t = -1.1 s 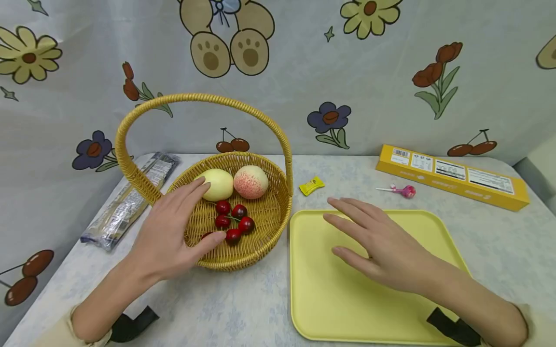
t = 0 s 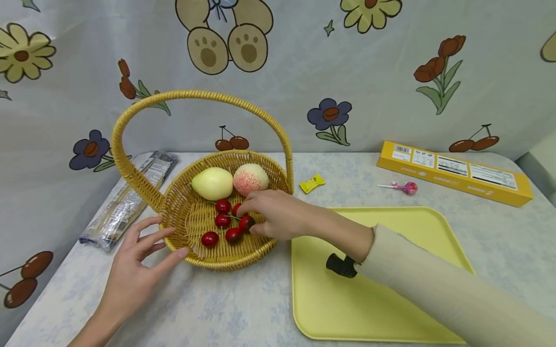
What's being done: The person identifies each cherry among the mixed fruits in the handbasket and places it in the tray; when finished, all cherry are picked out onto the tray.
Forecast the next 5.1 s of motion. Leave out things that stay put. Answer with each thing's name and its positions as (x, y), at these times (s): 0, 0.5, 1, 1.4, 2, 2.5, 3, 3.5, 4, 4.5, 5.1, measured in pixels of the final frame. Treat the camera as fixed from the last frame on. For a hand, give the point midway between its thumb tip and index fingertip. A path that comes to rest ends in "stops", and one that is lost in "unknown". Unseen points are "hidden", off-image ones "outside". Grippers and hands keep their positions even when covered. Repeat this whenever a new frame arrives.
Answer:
red cherry: (246, 223) (244, 224) (245, 225) (243, 223) (262, 228) (315, 243) (334, 257) stops
right hand: (247, 226) (242, 230) (245, 230) (240, 229) (258, 233) (312, 250) (329, 261) (335, 266) (336, 260) (306, 232) (243, 227)

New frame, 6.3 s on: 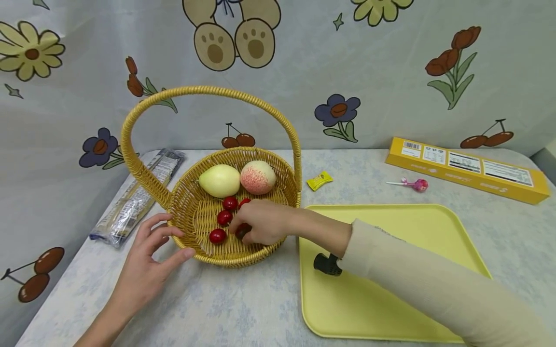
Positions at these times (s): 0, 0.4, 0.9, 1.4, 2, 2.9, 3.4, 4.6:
red cherry: (242, 231) (245, 230) (259, 236) (310, 246) (362, 251) (366, 253) (366, 255) hidden
right hand: (240, 240) (241, 239) (257, 246) (309, 256) (360, 261) (363, 261) (363, 255) (255, 216)

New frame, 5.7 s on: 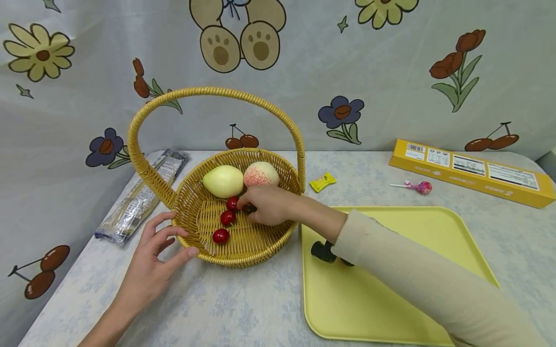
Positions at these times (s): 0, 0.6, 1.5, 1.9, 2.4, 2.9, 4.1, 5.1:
red cherry: (248, 208) (254, 216) (327, 215) (375, 233) (389, 250) (389, 252) hidden (387, 251)
right hand: (246, 215) (250, 221) (325, 224) (370, 237) (388, 255) (386, 257) (290, 223) (220, 243)

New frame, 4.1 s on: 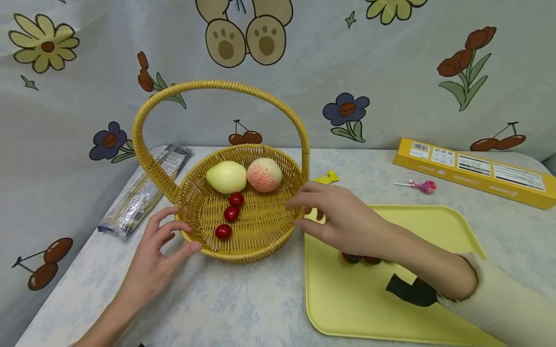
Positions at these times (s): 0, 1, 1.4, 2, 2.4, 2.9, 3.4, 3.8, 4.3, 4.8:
red cherry: (223, 231) (223, 232) (224, 232) (232, 230) (244, 225) (286, 231) (352, 229) (396, 234) (411, 249) (411, 250)
right hand: (293, 219) (222, 239) (225, 238) (232, 238) (243, 230) (287, 238) (349, 233) (395, 235) (410, 253) (409, 254)

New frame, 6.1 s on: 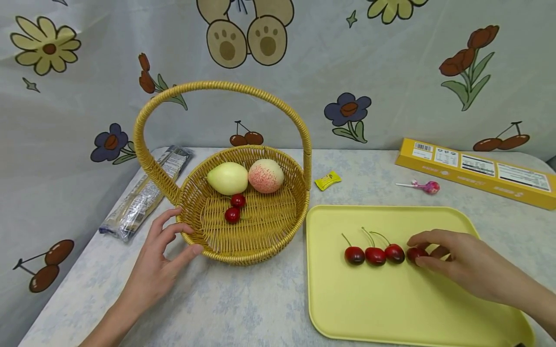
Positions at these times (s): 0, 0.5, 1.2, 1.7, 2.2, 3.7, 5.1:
red cherry: (232, 216) (232, 216) (232, 216) (231, 216) (232, 223) (362, 258) (367, 265)
right hand: (417, 257) (406, 236) (257, 220) (236, 223) (235, 230) (360, 265) (362, 272)

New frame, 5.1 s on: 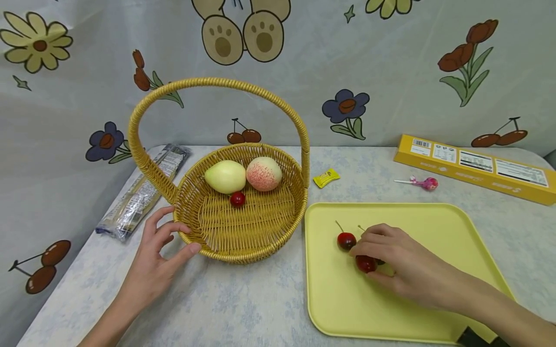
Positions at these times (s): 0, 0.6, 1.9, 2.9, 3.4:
red cherry: (237, 200) (237, 200) (237, 200) (239, 207) (255, 216)
right hand: (361, 270) (361, 271) (230, 212) (238, 219) (252, 220)

